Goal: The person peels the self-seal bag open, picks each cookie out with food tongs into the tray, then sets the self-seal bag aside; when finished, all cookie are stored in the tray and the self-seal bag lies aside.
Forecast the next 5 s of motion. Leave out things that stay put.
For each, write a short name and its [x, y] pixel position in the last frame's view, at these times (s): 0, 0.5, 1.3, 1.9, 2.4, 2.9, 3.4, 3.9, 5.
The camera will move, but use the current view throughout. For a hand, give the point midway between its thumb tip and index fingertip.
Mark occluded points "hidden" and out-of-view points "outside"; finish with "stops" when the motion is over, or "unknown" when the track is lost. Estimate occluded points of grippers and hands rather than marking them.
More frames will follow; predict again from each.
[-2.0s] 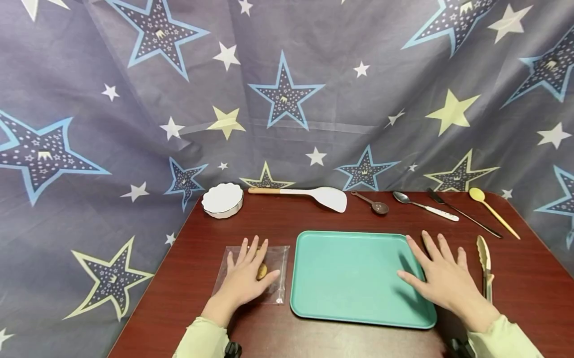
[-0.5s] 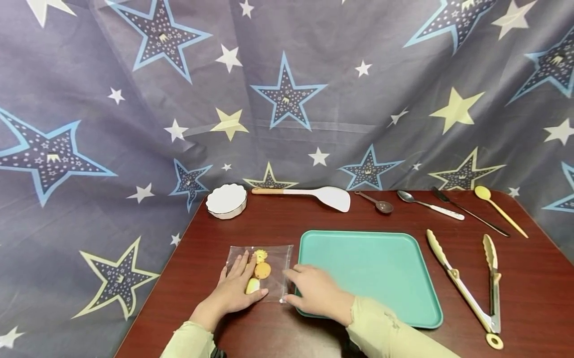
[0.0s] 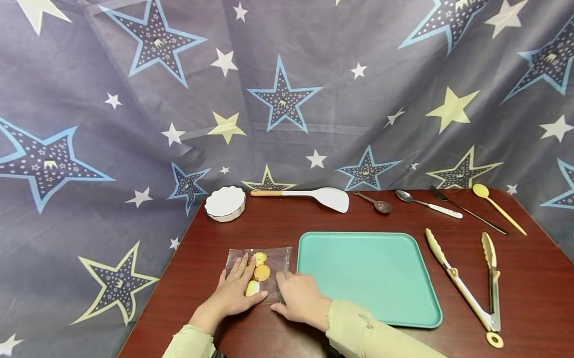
right hand: [271, 291] [275, 296] [281, 278] [282, 270] [284, 263] [281, 260] [284, 253] [286, 250] [292, 254]

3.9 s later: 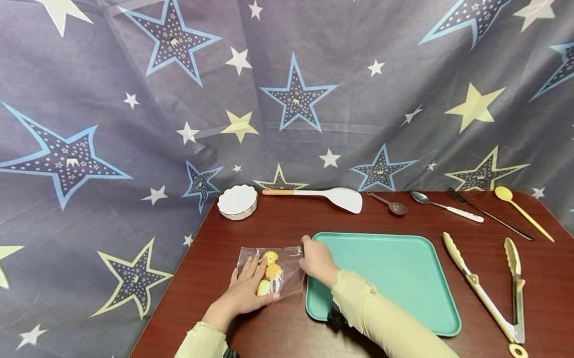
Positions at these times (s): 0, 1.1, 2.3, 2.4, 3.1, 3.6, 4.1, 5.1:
right hand: [298, 250] [304, 255] [297, 292] [297, 293] [290, 295] [297, 298] [304, 292] [464, 261]

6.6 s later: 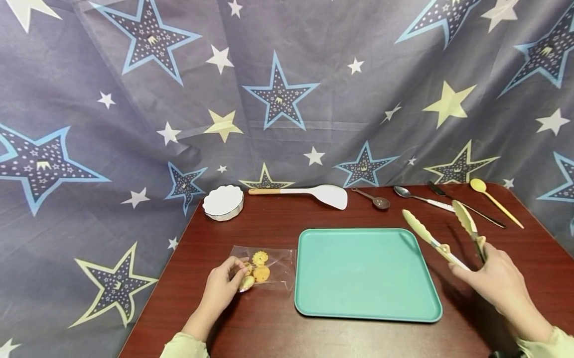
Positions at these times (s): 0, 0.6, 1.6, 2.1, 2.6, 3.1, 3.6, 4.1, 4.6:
yellow food tongs: [466, 254] [387, 259] [328, 272] [310, 273] [302, 276] [302, 278] [315, 274] [348, 256] [363, 251]
round orange cookie: [261, 273] [261, 273] [261, 273] [261, 273] [261, 273] [259, 281] [270, 273] [301, 246] [320, 242]
right hand: [454, 258] [382, 259] [321, 272] [303, 272] [295, 275] [296, 277] [309, 273] [342, 255] [355, 251]

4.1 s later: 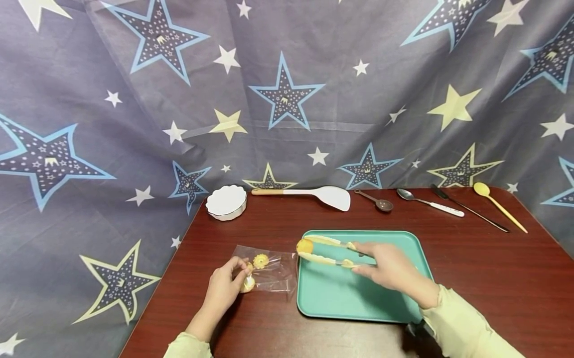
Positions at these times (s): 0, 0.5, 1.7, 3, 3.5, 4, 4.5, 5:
yellow food tongs: [352, 257] [367, 252] [339, 267] [326, 270] [320, 269] [319, 272] [311, 273] [302, 273]
round orange cookie: [305, 247] [323, 242] stops
right hand: [346, 256] [359, 252] [330, 267] [318, 269] [312, 268] [312, 271] [304, 272] [295, 272]

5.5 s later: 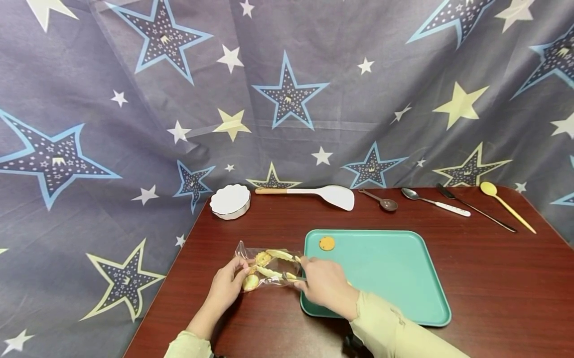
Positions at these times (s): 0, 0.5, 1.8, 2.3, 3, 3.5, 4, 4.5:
yellow food tongs: [300, 271] [304, 271] [395, 256] [389, 254] [338, 268] [321, 269] [305, 267] [298, 268]
yellow flower-shaped cookie: [263, 259] [264, 261] [349, 241] stops
right hand: [294, 272] [296, 270] [387, 259] [380, 256] [330, 268] [312, 269] [296, 267] [289, 267]

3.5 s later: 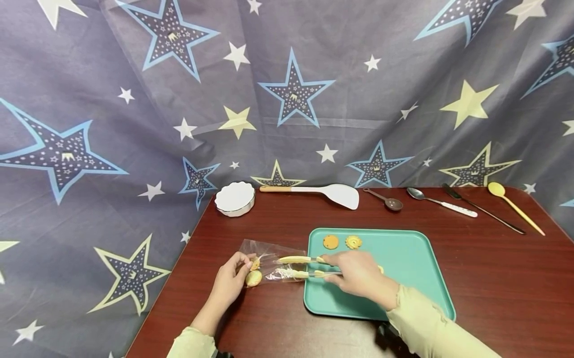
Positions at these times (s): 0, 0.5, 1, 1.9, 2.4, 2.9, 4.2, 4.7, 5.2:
yellow food tongs: [325, 267] [309, 265] [302, 266] [300, 263] [299, 260] [300, 262] [305, 266] [315, 271] [339, 268]
round golden cookie: [256, 264] [256, 264] [256, 264] [256, 264] [256, 264] [259, 261] [265, 268] [270, 274] [290, 267]
right hand: [316, 267] [300, 265] [293, 265] [292, 263] [290, 261] [292, 262] [296, 267] [306, 270] [332, 267]

